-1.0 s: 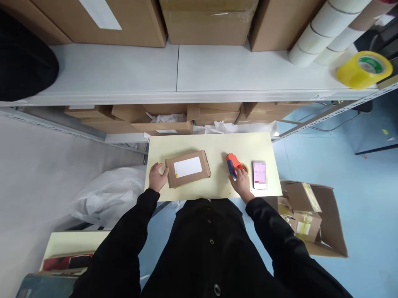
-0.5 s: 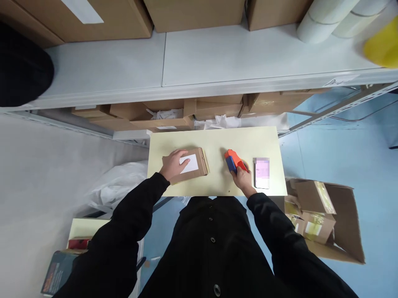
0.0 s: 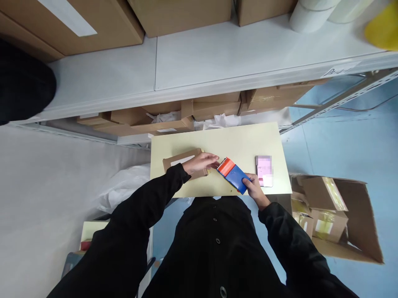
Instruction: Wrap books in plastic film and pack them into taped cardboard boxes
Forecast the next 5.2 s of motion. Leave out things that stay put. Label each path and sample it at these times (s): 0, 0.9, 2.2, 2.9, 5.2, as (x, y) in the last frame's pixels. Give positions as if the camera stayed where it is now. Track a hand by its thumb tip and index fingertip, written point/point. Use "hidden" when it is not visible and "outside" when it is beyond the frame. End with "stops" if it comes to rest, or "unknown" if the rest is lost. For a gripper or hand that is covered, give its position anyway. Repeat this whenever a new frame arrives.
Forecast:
orange and blue tape dispenser: (233, 175) (231, 177) (226, 171) (237, 168) (223, 186)
right hand: (242, 179)/(244, 186) (239, 180)/(242, 187) (235, 176)/(242, 184) (246, 174)/(249, 181) (227, 181)/(227, 189)

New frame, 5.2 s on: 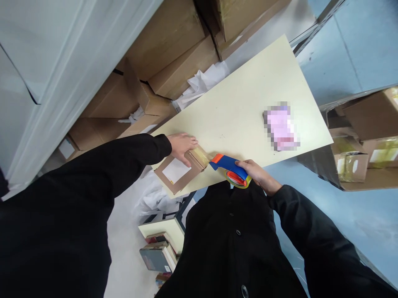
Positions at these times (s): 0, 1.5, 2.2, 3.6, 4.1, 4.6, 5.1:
small cardboard box with white label: hidden (183, 164) (189, 168) (187, 168) (187, 176) stops
orange and blue tape dispenser: (231, 170) (224, 165) (222, 152) (244, 169) (211, 150) (214, 153) (242, 176)
right hand: (234, 163)/(237, 172) (229, 156)/(230, 161) (220, 140)/(223, 145) (244, 158)/(250, 166) (208, 138)/(212, 142) (212, 142)/(217, 147) (240, 164)/(245, 172)

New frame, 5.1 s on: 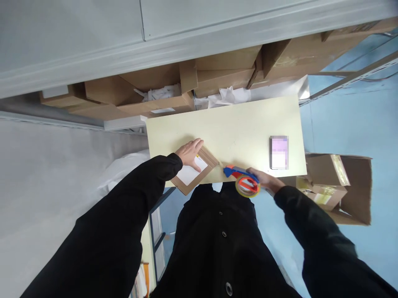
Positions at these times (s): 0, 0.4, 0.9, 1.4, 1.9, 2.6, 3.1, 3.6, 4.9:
small cardboard box with white label: (193, 167) (196, 161) (204, 153) (205, 156) (200, 154) (196, 153) (194, 152) (196, 156) (198, 153)
orange and blue tape dispenser: (243, 180) (228, 152) (224, 138) (237, 148) (251, 159) (240, 158) (245, 145) (236, 142) (250, 161)
left hand: (201, 170)/(204, 142) (200, 153)/(181, 133) (190, 170)/(201, 135) (188, 161)/(209, 140) (187, 165)/(200, 137) (195, 173)/(191, 138) (202, 170)/(205, 138) (204, 173)/(208, 142) (209, 172)/(208, 139)
right hand: (245, 169)/(247, 177) (231, 144)/(233, 150) (224, 128)/(227, 133) unknown

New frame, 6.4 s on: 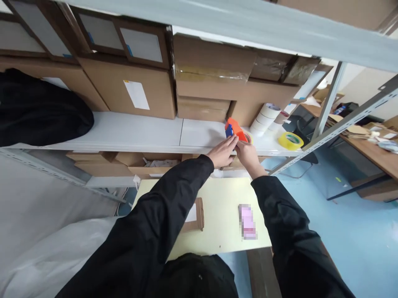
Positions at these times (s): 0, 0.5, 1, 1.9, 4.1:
small cardboard box with white label: (193, 214) (193, 214) (182, 214) (184, 222) (185, 226)
left hand: (232, 157)/(239, 137) (227, 155)/(234, 144) (165, 213)/(162, 211) (168, 220)/(169, 213) (168, 254)/(170, 227)
right hand: (236, 146)/(233, 143) (239, 142)/(237, 134) unknown

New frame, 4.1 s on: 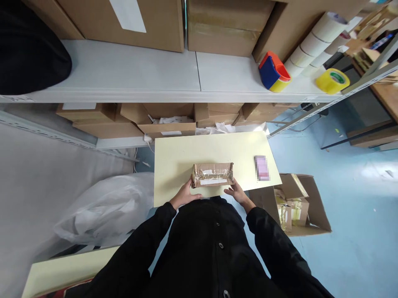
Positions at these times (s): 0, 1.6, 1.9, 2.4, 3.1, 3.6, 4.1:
small cardboard box with white label: (213, 175) (349, 226) (346, 221) (335, 220) hidden hidden hidden
left hand: (201, 195)/(197, 176) (336, 220)/(328, 204) (342, 220)/(334, 204) (299, 199)/(293, 190) (221, 211)/(213, 199) (178, 237)/(179, 239) (170, 236)/(178, 241)
right hand: (225, 188)/(226, 175) (347, 242)/(348, 241) (337, 234)/(343, 238) (313, 201)/(311, 198) (249, 190)/(245, 185) (209, 195)/(206, 191) (192, 188)/(194, 186)

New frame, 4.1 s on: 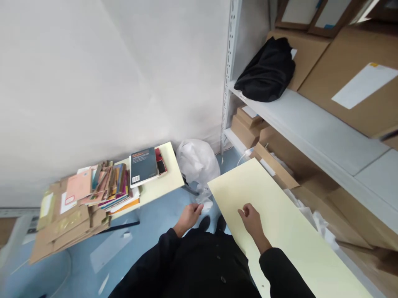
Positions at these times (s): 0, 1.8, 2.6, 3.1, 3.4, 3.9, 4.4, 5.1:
thin salmon-pink book: (79, 185) (59, 191) (57, 194) (115, 186) (152, 194) (223, 217) (268, 240) (270, 231)
left hand: (203, 207)/(201, 216) (62, 204)/(66, 205) (64, 208)/(67, 202) (113, 199)/(122, 199) (144, 204)/(151, 204) (206, 220)/(208, 212) (247, 228)/(242, 223) (251, 216)/(250, 216)
right hand: (240, 210)/(242, 212) (91, 198)/(95, 191) (92, 189)/(86, 189) (131, 176)/(137, 177) (173, 184)/(179, 180) (243, 212)/(242, 209) (291, 250)/(286, 239) (281, 236)/(286, 225)

